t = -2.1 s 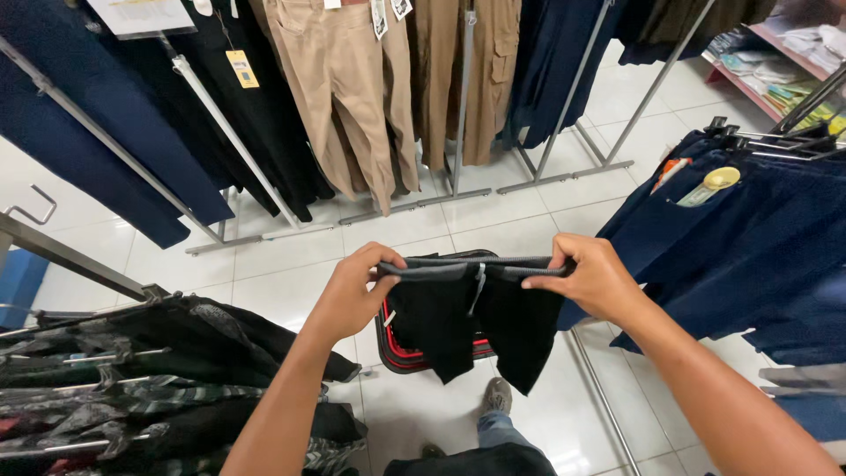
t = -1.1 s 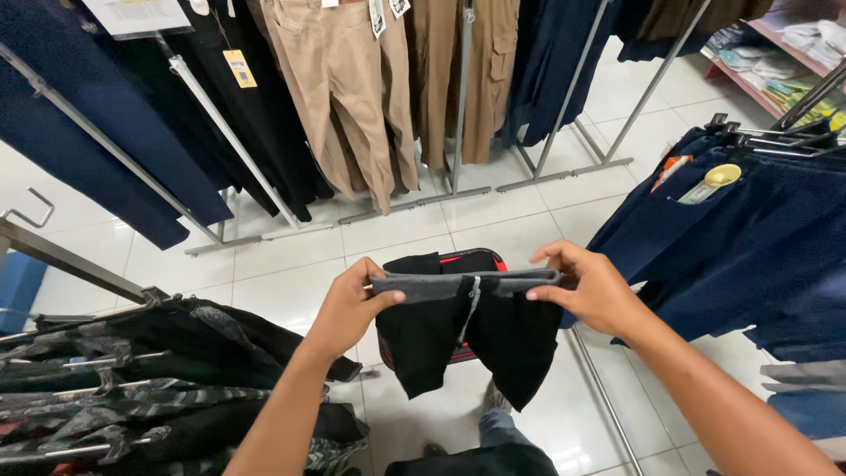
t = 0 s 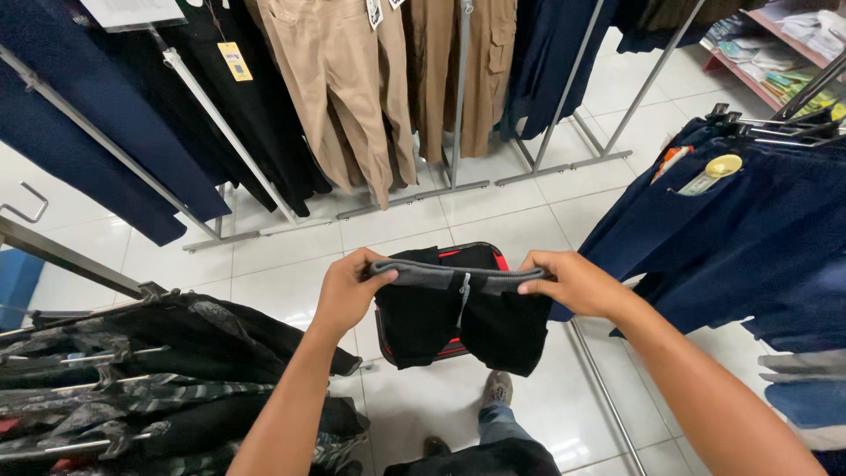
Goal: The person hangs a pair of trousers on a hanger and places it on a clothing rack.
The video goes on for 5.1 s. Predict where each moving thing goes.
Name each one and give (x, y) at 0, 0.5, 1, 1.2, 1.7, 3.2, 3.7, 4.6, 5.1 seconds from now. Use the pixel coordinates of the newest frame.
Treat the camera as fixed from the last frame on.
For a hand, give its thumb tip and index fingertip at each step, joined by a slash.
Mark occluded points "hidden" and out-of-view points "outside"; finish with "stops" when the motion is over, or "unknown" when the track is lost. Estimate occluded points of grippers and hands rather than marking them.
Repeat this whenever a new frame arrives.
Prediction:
black trousers with grey waistband: (461, 311) (458, 348) (455, 349) (454, 334) (452, 347) (450, 308) stops
left hand: (395, 284)/(392, 270) (396, 352)/(400, 339) (395, 333)/(392, 324) (402, 330)/(395, 322) (408, 344)/(411, 342) (443, 342)/(436, 351) (486, 380)/(480, 380) outside outside
right hand: (524, 292)/(522, 286) (520, 345)/(516, 336) (510, 325)/(512, 317) (500, 316)/(505, 308) (498, 332)/(497, 328) (505, 313)/(508, 321) unknown

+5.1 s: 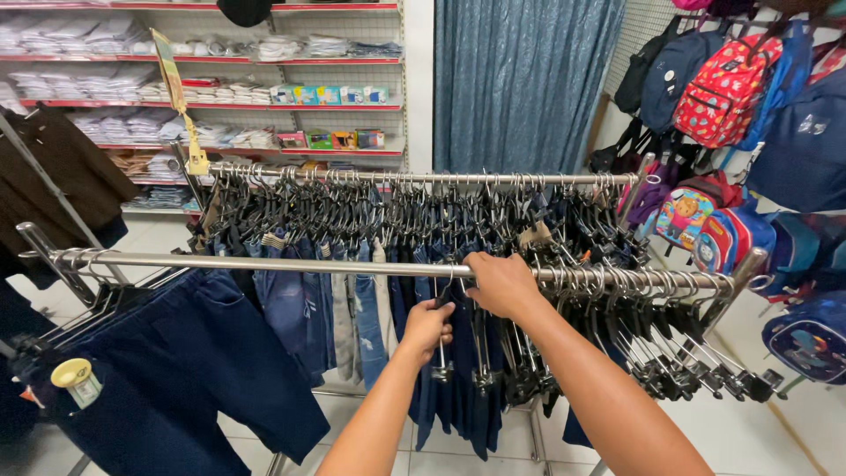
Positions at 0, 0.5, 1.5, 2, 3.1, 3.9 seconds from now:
black and metal clip hanger: (443, 324) (392, 292) outside outside outside outside
left hand: (456, 307)/(446, 307) (396, 305)/(404, 320) outside outside outside outside
right hand: (470, 297)/(470, 273) (468, 294)/(468, 268) outside outside outside outside

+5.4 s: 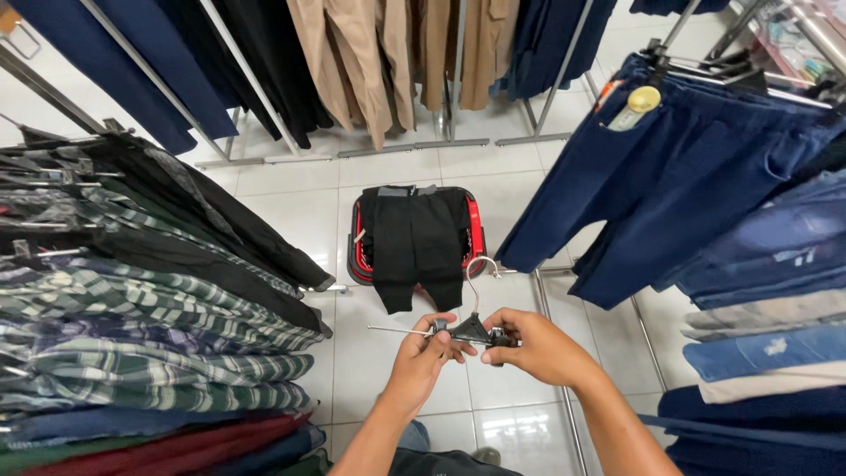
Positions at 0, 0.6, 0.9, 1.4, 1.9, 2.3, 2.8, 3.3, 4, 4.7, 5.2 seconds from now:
black trousers with grey waistband: (415, 245) (415, 245) (415, 245) (415, 245) (415, 245) (419, 242) (418, 238) (417, 242) (464, 253) (556, 323) (568, 365)
black and metal clip hanger: (469, 332) (407, 323) (403, 320) (415, 269) (437, 229) (445, 204) (448, 199) (462, 213) (546, 260) (670, 331) (632, 329)
left hand: (447, 336)/(456, 329) (394, 326)/(402, 323) (388, 341)/(393, 326) (367, 380)/(371, 383) (392, 290)/(403, 295) (398, 222)/(387, 216) (391, 203)/(387, 202) (386, 227)/(385, 223) (407, 221)/(413, 217) (536, 291)/(541, 283) (551, 340)/(556, 332)
right hand: (485, 367)/(484, 345) (393, 353)/(390, 315) (389, 336)/(381, 315) (402, 282)/(402, 273) (429, 238)/(433, 235) (437, 209)/(447, 207) (438, 205)/(446, 208) (454, 220)/(458, 219) (523, 263)/(529, 259) (669, 338)/(653, 310) (619, 343)/(613, 300)

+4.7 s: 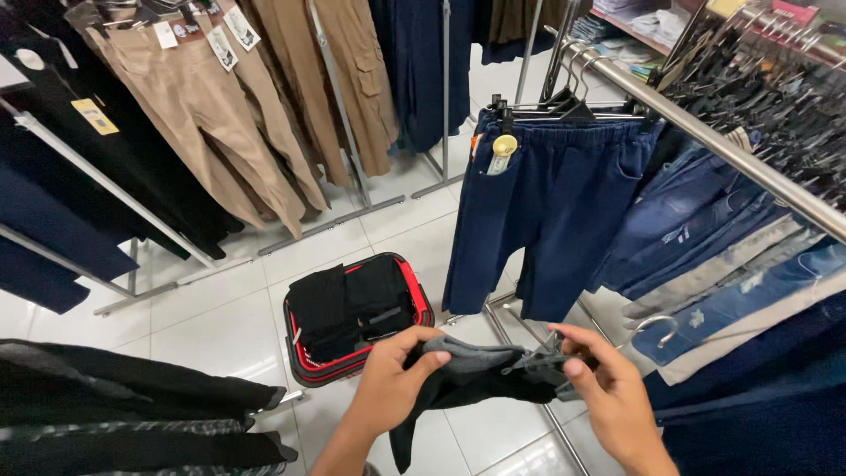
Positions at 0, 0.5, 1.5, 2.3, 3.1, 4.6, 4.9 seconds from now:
black trousers with grey waistband: (478, 381) (499, 421) (499, 431) (496, 465) (436, 421) (449, 439) (455, 444)
black and metal clip hanger: (571, 357) (534, 371) (514, 390) (506, 406) (450, 369) (417, 372) (428, 416)
left hand: (444, 361)/(448, 349) (471, 407)/(474, 395) (474, 428)/(473, 411) (486, 453)/(475, 424) (417, 418)/(414, 394) (396, 413)/(352, 418) (444, 441)/(429, 386)
right hand: (570, 366)/(554, 339) (527, 391)/(511, 347) (509, 404)/(504, 378) (494, 425)/(484, 394) (499, 370)/(497, 323) (467, 403)/(469, 406) (459, 432)/(464, 429)

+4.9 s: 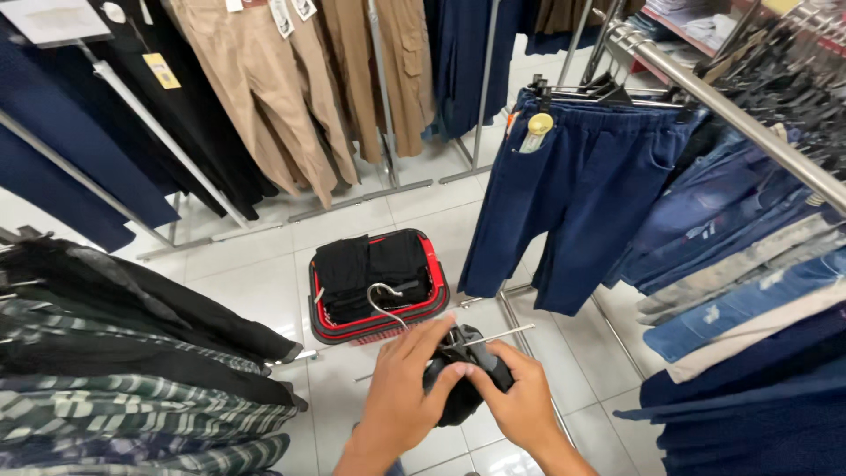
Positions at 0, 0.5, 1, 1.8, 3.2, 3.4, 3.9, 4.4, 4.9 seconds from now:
black trousers with grey waistband: (463, 383) (462, 397) (468, 402) (471, 419) (481, 410) (478, 412) (474, 404) stops
black and metal clip hanger: (443, 349) (438, 361) (441, 362) (464, 374) (478, 351) (483, 361) (477, 354) (478, 349) (477, 344)
left hand: (456, 366)/(448, 320) (457, 372)/(464, 355) (459, 369)/(462, 358) (494, 400)/(490, 362) (397, 338)/(428, 354) (406, 341)/(419, 361) (400, 332)/(408, 354) (402, 324)/(410, 343) (401, 313)/(406, 335)
right hand: (469, 370)/(474, 369) (483, 382)/(482, 375) (489, 391)/(486, 387) (488, 390)/(483, 380) (569, 381)/(519, 349) (662, 332)/(538, 313) (619, 309)/(518, 310) (591, 299)/(536, 305) (590, 292)/(545, 300)

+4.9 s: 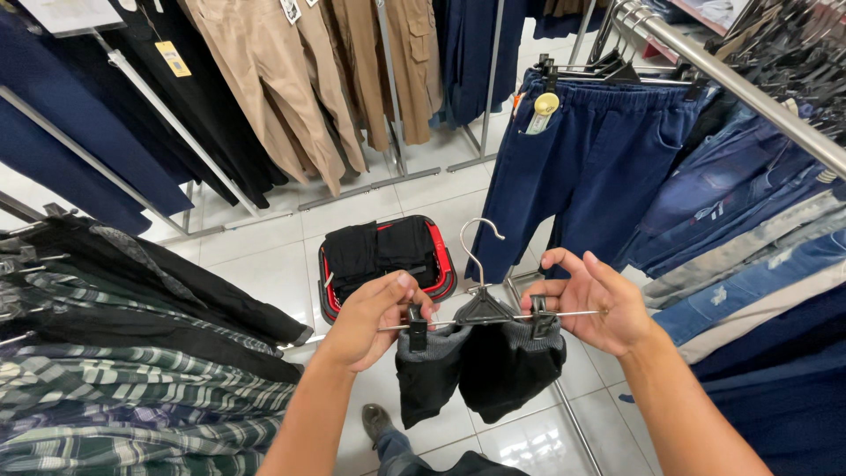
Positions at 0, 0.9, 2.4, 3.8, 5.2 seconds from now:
black and metal clip hanger: (482, 312) (478, 316) (484, 308) (490, 291) (489, 302)
left hand: (409, 283)/(413, 304) (398, 282)/(407, 298) (417, 284)/(417, 328) (376, 252)/(421, 277) (403, 271)/(424, 292)
right hand: (593, 261)/(549, 271) (539, 340)/(517, 303) (577, 267)/(541, 303) (579, 265)/(546, 286) (593, 251)/(553, 301)

